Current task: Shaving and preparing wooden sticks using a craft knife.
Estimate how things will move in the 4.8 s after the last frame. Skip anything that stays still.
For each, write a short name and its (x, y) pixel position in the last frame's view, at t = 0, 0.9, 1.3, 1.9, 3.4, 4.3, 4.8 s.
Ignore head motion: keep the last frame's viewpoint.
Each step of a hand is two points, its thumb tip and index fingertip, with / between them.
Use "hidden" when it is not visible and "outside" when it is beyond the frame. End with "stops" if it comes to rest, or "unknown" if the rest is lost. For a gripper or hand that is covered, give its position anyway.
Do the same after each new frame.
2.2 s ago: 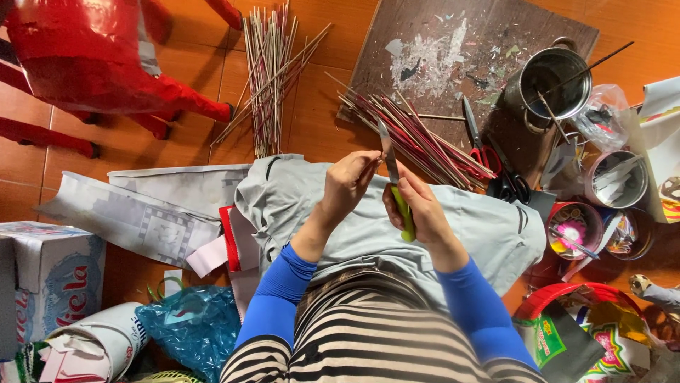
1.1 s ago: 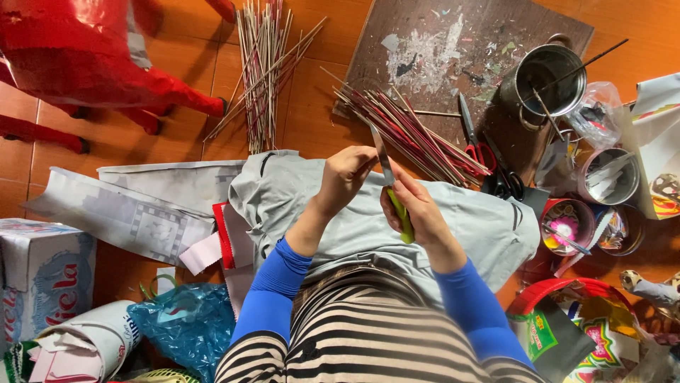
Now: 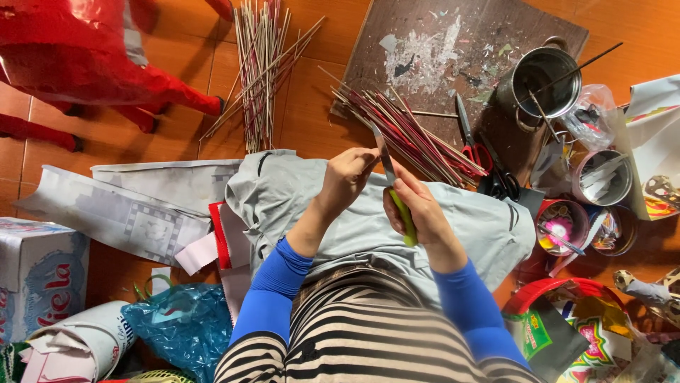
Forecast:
knife with green handle: (390, 183) (385, 175) (386, 171) (385, 165) (395, 164) (392, 188) (401, 189)
thin bamboo stick: (377, 156) hidden hidden hidden (371, 155) (377, 174) (394, 174)
left hand: (378, 158)/(378, 153) (373, 158)/(380, 147) (372, 157)/(381, 141) (376, 155)/(383, 146) (370, 154)/(376, 156) (382, 175)/(381, 183) (362, 181)/(364, 190)
right hand: (397, 180)/(382, 156) (388, 174)/(380, 161) (386, 168)/(381, 159) (390, 160)/(380, 136) (400, 158)/(382, 145) (403, 184)/(380, 177) (409, 184)/(384, 169)

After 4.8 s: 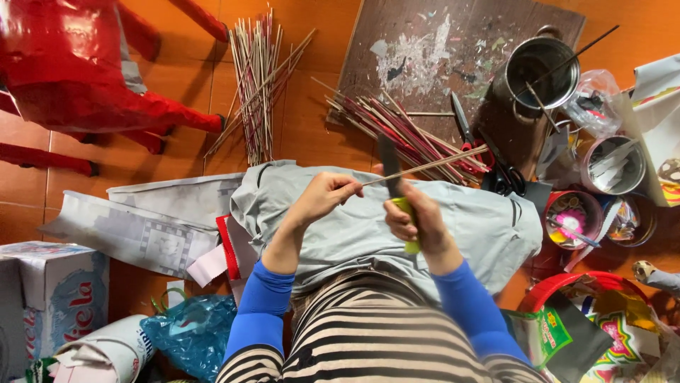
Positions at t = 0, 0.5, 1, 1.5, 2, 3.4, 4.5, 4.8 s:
knife with green handle: (396, 191) (387, 192) (388, 190) (380, 195) (382, 191) (374, 187) (436, 146) (434, 143)
thin bamboo stick: (391, 177) (419, 166) (443, 157) (459, 154) (457, 143) (440, 126) hidden hidden
left hand: (359, 186)/(363, 195) (360, 186)/(360, 196) (360, 188)/(363, 196) (366, 189)/(370, 193) (362, 187)/(366, 199) (351, 179)/(353, 175) (282, 142)/(270, 129) (305, 162)/(301, 155)
right hand: (403, 186)/(378, 173) (395, 184)/(374, 175) (396, 182)/(373, 166) (388, 184)/(369, 190) (388, 183)/(363, 170) (381, 176)/(360, 171) (433, 157)/(438, 149) (434, 153)/(437, 148)

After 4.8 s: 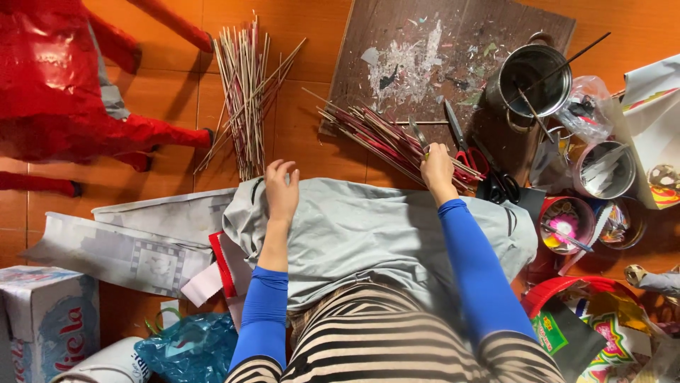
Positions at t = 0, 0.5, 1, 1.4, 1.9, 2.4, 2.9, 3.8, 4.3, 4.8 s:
knife with green handle: (425, 147) (421, 146) (419, 147) (401, 152) (388, 179) (368, 203) (362, 207) (357, 205) (360, 200) (372, 199)
thin bamboo stick with red end: hidden hidden hidden hidden (323, 162) (342, 183) (343, 188) hidden hidden (337, 192)
left hand: (296, 171)/(291, 164) (316, 174)/(316, 169) (319, 179)/(319, 176) (321, 165)/(320, 157) (321, 168)/(319, 152) (340, 186)/(338, 180) (343, 188)/(340, 183) (342, 189)/(343, 184) (346, 185)/(346, 179) (352, 184)/(355, 175)
right hand: (425, 157)/(428, 151) (423, 150)/(424, 145) (423, 149)/(425, 147) (401, 153)/(403, 153) (376, 188)/(373, 171) (379, 200)/(359, 183) (368, 208)/(352, 186) (359, 210)/(349, 187) (366, 205)/(353, 187) (379, 197)/(369, 189)

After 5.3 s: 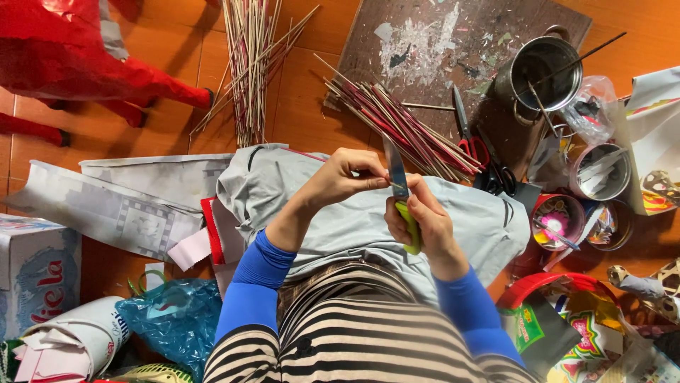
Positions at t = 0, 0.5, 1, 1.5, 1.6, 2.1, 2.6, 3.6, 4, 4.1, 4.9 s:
knife with green handle: (401, 194) (401, 189) (396, 192) (393, 193) (396, 190) (394, 195) (404, 189) (393, 189) (385, 190) (387, 187) (383, 182)
thin bamboo stick with red end: (342, 167) (345, 173) (349, 177) (352, 181) (353, 179) (362, 182) (370, 179) (388, 180) (401, 176) (404, 172) (422, 165)
left hand: (385, 185)/(386, 182) (382, 182)/(388, 177) (384, 187)/(383, 185) (379, 187)/(384, 182) (375, 185)/(381, 179) (374, 185)/(379, 182) (366, 181)/(373, 178) (367, 185)/(370, 186) (373, 184)/(379, 183) (367, 181)/(375, 177) (362, 181)/(369, 181)
right hand: (414, 198)/(393, 186) (415, 189)/(390, 162) (410, 196)/(382, 186) (409, 194)/(379, 190) (412, 192)/(381, 179) (410, 193)/(379, 173) (420, 192)/(390, 188) (408, 185)/(376, 167) (399, 184)/(376, 190) (403, 181)/(382, 184) (396, 179)/(374, 179)

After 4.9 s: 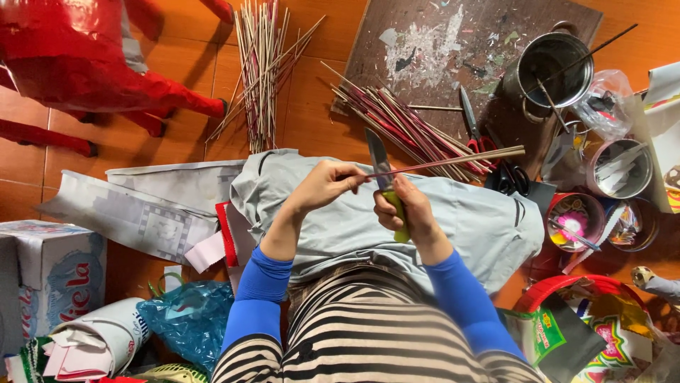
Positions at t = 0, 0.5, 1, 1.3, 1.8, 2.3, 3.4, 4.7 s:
knife with green handle: (386, 184) (385, 184) (368, 187) (358, 179) (340, 151) (345, 138) (421, 129) (379, 185)
thin bamboo stick with red end: (425, 166) (442, 158) (411, 168) (367, 164) (315, 187) (301, 202) (266, 81) hidden
left hand: (366, 183)/(373, 183) (363, 183)/(367, 184) (367, 173)/(365, 154) (358, 173)/(361, 161) (332, 165)/(332, 158) (323, 170)/(326, 164) (263, 105)/(254, 101) (363, 167)/(365, 161)
right hand: (398, 180)/(376, 181) (398, 175)/(375, 176) (375, 175)/(363, 182) (359, 166)/(349, 169) (336, 158)/(343, 134) (344, 143)/(354, 119) (432, 135)/(432, 133) (387, 184)/(368, 164)

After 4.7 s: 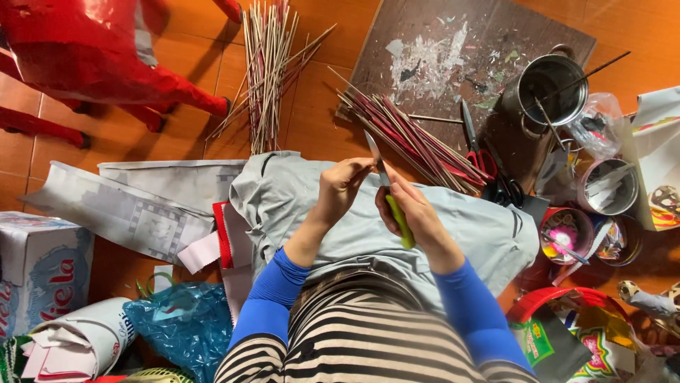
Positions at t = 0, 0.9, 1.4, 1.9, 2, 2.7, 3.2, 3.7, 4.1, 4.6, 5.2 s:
knife with green handle: (386, 185) (381, 190) (380, 188) (380, 182) (381, 181) (383, 184) (399, 182) (401, 175) (398, 202) (396, 255) (396, 235)
thin bamboo stick with red end: (372, 164) (368, 171) hidden hidden hidden hidden hidden hidden (351, 184) (321, 211) (318, 206)
left hand: (370, 167)/(372, 161) (368, 172)/(371, 168) (369, 169)/(373, 166) (367, 166)/(373, 158) (370, 166)/(375, 157) (370, 172)/(373, 161) (359, 167)/(355, 146) (333, 170)/(328, 153) (373, 187)/(381, 178) (375, 243)/(384, 239) (379, 227)/(387, 222)
right hand: (394, 185)/(375, 165) (386, 192)/(371, 171) (384, 187)/(374, 174) (384, 179)/(376, 172) (386, 178)/(376, 169) (387, 181)/(378, 154) (403, 180)/(399, 145) (405, 174)/(413, 136) (410, 202)/(386, 176) (411, 256)/(391, 252) (411, 234)/(382, 215)

